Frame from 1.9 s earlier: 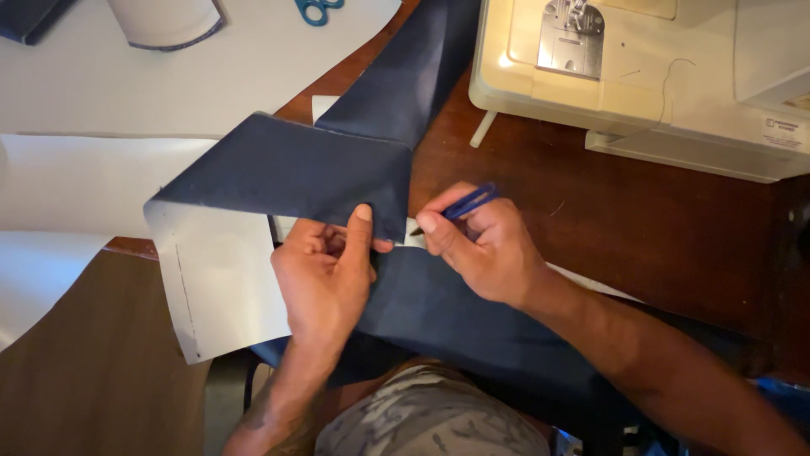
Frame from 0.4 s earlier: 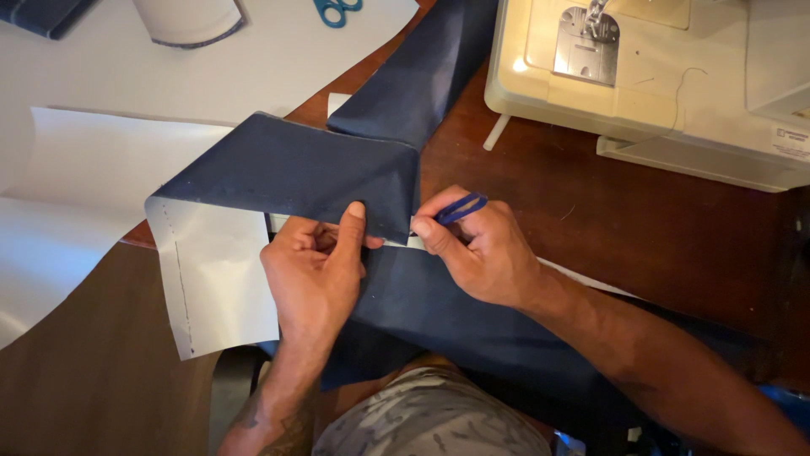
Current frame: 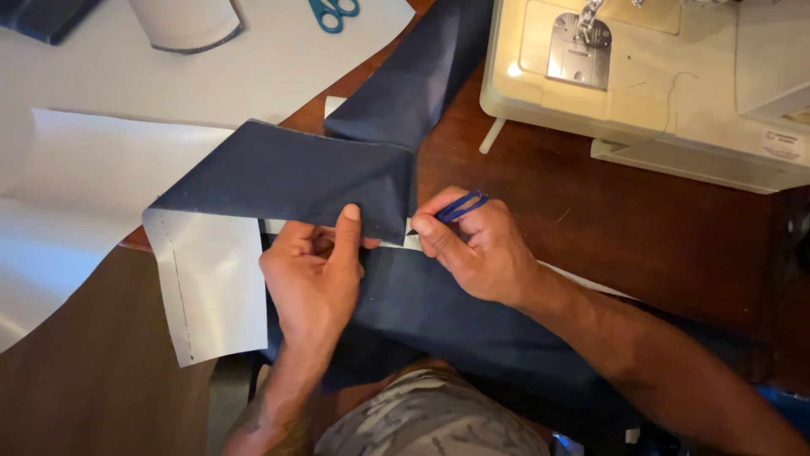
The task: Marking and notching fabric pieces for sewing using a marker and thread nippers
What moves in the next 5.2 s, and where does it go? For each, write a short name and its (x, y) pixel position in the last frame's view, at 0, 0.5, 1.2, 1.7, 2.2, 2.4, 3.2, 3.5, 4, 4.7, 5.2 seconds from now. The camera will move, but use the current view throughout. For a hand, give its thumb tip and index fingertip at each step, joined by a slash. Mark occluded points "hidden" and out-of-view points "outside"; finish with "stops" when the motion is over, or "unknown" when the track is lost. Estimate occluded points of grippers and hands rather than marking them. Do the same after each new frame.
blue thread nippers: (453, 210) (440, 169) (454, 198) (448, 201) (450, 201) (450, 201) (442, 199) (441, 203) (444, 200) (422, 202) (421, 211)
navy fabric piece with white backing: (316, 187) (315, 187) (315, 192) (315, 188) (314, 191) (314, 189) (303, 190) (297, 192) (287, 189) (284, 199) (283, 192)
left hand: (355, 209)/(359, 234) (363, 208)/(350, 242) (386, 215)/(375, 252) (378, 212)/(377, 251) (376, 212)/(376, 250) (374, 212)/(374, 251) (350, 210)/(359, 245) (345, 211)/(353, 250) (330, 208)/(338, 223) (324, 212)/(307, 266) (319, 210)/(307, 257)
right hand: (417, 216)/(417, 226) (405, 188)/(412, 209) (413, 226)/(413, 207) (405, 224)/(406, 214) (409, 222)/(407, 216) (407, 223)/(407, 217) (397, 214)/(402, 213) (395, 220)/(397, 216) (397, 219)/(400, 219) (380, 215)/(382, 213) (380, 225)/(378, 219)

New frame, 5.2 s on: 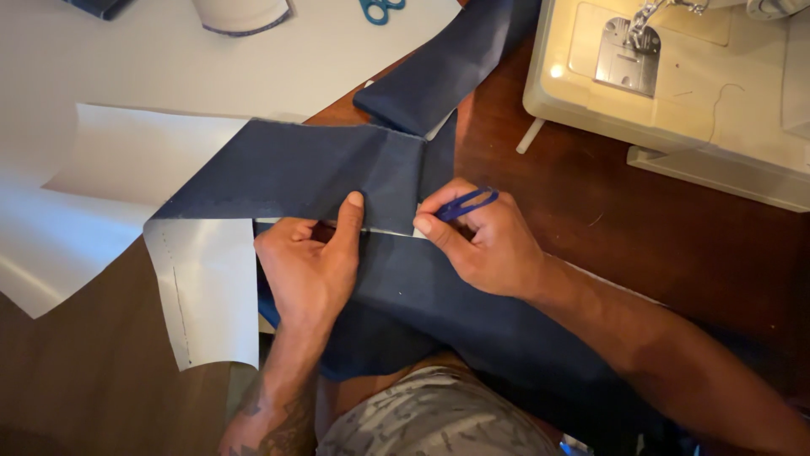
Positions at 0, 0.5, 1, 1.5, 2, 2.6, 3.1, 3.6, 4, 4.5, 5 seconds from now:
blue thread nippers: (461, 206) (465, 201) (464, 207) (566, 230) (582, 255) (562, 255) (555, 258) (559, 257) (556, 258) (556, 257) (549, 255)
navy fabric piece with white backing: (321, 180) (320, 178) (320, 178) (427, 213) (442, 206) stops
left hand: (356, 200)/(340, 246) (345, 202)/(344, 224) (350, 197)/(347, 205) (507, 251)/(455, 267) (507, 225)/(465, 221) (490, 230)/(454, 248) (511, 223)/(451, 253) (492, 238)/(446, 258) (497, 231)/(442, 258) (491, 231)/(452, 237) (489, 220)/(461, 219)
right hand: (419, 218)/(416, 212) (417, 216)/(417, 211) (421, 220)/(418, 215) (527, 256)/(521, 247) (562, 268)/(548, 230) (560, 275)/(549, 234) (559, 269)/(542, 242) (564, 267)/(549, 242) (563, 268)/(546, 243) (559, 267)/(545, 242) (552, 264)/(540, 241)

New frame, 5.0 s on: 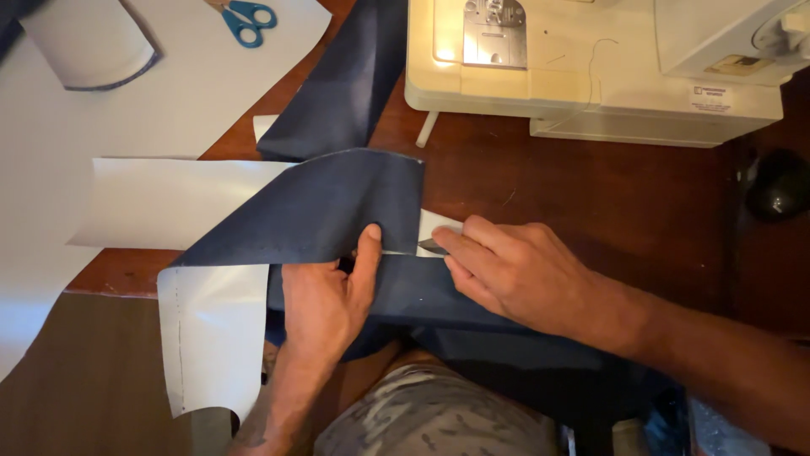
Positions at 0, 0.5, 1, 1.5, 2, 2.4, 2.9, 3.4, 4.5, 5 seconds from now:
blue thread nippers: (447, 247) (445, 248) (446, 247) (437, 245) (436, 247) (429, 245) (429, 240) (416, 241) stops
navy fabric piece with white backing: (329, 215) (332, 211) (332, 205) (327, 208) (323, 207) (321, 203) (314, 198) (304, 206) (294, 203) (294, 203)
left hand: (382, 224)/(359, 228) (396, 235)/(358, 290) (390, 237)/(364, 273) (372, 233)/(345, 297) (338, 234)/(334, 232) (340, 233)/(340, 227) (326, 227)/(331, 266) (316, 239)/(311, 272) (304, 223)/(314, 267) (304, 226)/(313, 269)
right hand: (450, 256)/(437, 235) (449, 256)/(438, 236) (449, 255)/(439, 236) (435, 250)/(427, 233) (434, 253)/(423, 233) (429, 251)/(417, 233) (432, 247)/(416, 229) (416, 247)/(405, 232) stops

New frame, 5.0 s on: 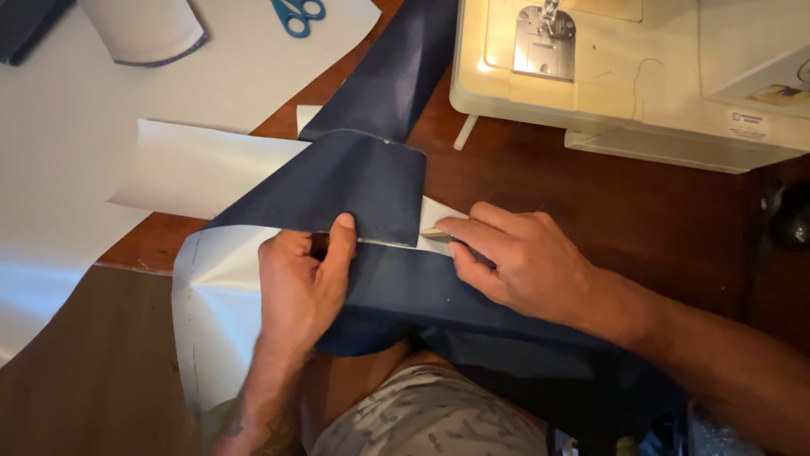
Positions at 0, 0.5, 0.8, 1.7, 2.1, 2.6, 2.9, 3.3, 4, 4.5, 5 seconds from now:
blue thread nippers: (453, 239) (448, 242) (449, 242) (439, 244) (440, 241) (448, 245) (443, 252) (430, 239) (425, 240) stops
navy fabric piece with white backing: (335, 194) (338, 194) (337, 194) (320, 193) (310, 186) (330, 202) (332, 193) (314, 186) (318, 185) (314, 179) (313, 175)
left hand: (344, 218)/(348, 261) (344, 216)/(346, 258) (343, 215)/(348, 253) (309, 215)/(317, 247) (300, 212)/(315, 238) (383, 239)/(354, 219) (405, 248)/(381, 239) (368, 216)/(355, 241) (366, 216)/(354, 241) (337, 209)/(335, 233) (327, 203)/(327, 222)
right hand: (453, 246)/(440, 229) (450, 245)/(436, 229) (452, 246)/(436, 230) (439, 247)/(428, 233) (441, 245)/(426, 230) (440, 248)/(429, 236) (427, 249)/(421, 238) (425, 244)/(417, 232) (421, 240)/(410, 230) (414, 244)/(403, 224) (414, 239)/(398, 224)

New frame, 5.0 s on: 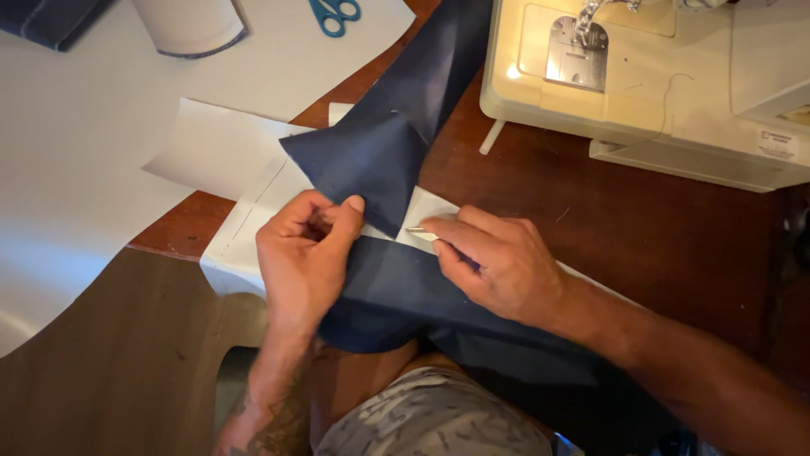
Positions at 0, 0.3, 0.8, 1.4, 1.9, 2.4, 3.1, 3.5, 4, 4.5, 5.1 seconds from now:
blue thread nippers: (444, 242) (448, 234) (443, 237) (444, 234) (440, 241) (439, 241) (431, 238) (428, 236) (420, 235) (415, 238) (405, 239)
navy fabric piece with white backing: (342, 172) (335, 169) (357, 165) (361, 157) (351, 171) (351, 171) (349, 171) (342, 173) (341, 172) (340, 173) (330, 170)
left hand: (353, 201)/(352, 220) (353, 194)/(349, 216) (375, 175)/(357, 198) (365, 171)/(352, 196) (385, 215)/(370, 213) (383, 212)/(366, 213) (375, 212)/(364, 215) (356, 201)/(353, 209) (360, 199)/(353, 207) (356, 200)/(350, 206) (338, 194)/(335, 196)
right hand: (438, 241)/(423, 225) (441, 240)/(427, 215) (439, 239)/(421, 221) (438, 234)/(419, 217) (431, 241)/(416, 223) (432, 242)/(416, 224) (424, 243)/(409, 224) (418, 241)/(405, 222) (411, 237)/(402, 223) (403, 236)/(395, 224) (395, 233)/(389, 222)

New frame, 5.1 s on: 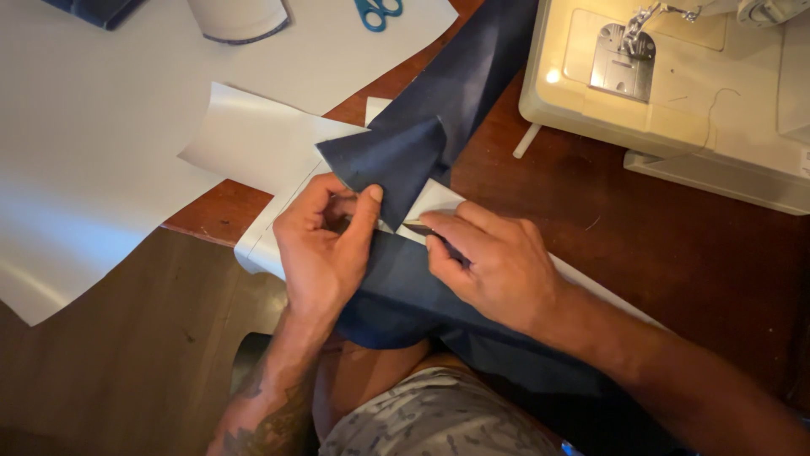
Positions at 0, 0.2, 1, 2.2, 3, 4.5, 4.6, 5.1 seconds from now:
blue thread nippers: (439, 238) (440, 237) (433, 236) (433, 228) (430, 228) (421, 246) (420, 244) (449, 250)
navy fabric piece with white backing: (368, 165) (368, 165) (356, 159) (362, 158) (359, 155) (353, 173) (354, 173) (369, 189)
left hand: (373, 189)/(371, 191) (373, 190)/(369, 190) (356, 182)/(351, 186) (383, 203)/(375, 182) (379, 199)/(371, 181) (374, 209)/(365, 213) (375, 210)/(364, 213) (412, 246)/(393, 233)
right hand: (430, 232)/(424, 220) (428, 235)/(425, 221) (421, 232)/(421, 225) (419, 228)/(412, 214) (418, 227)/(409, 214) (408, 242)/(406, 236) (407, 242)/(407, 237) (435, 241)/(431, 235)

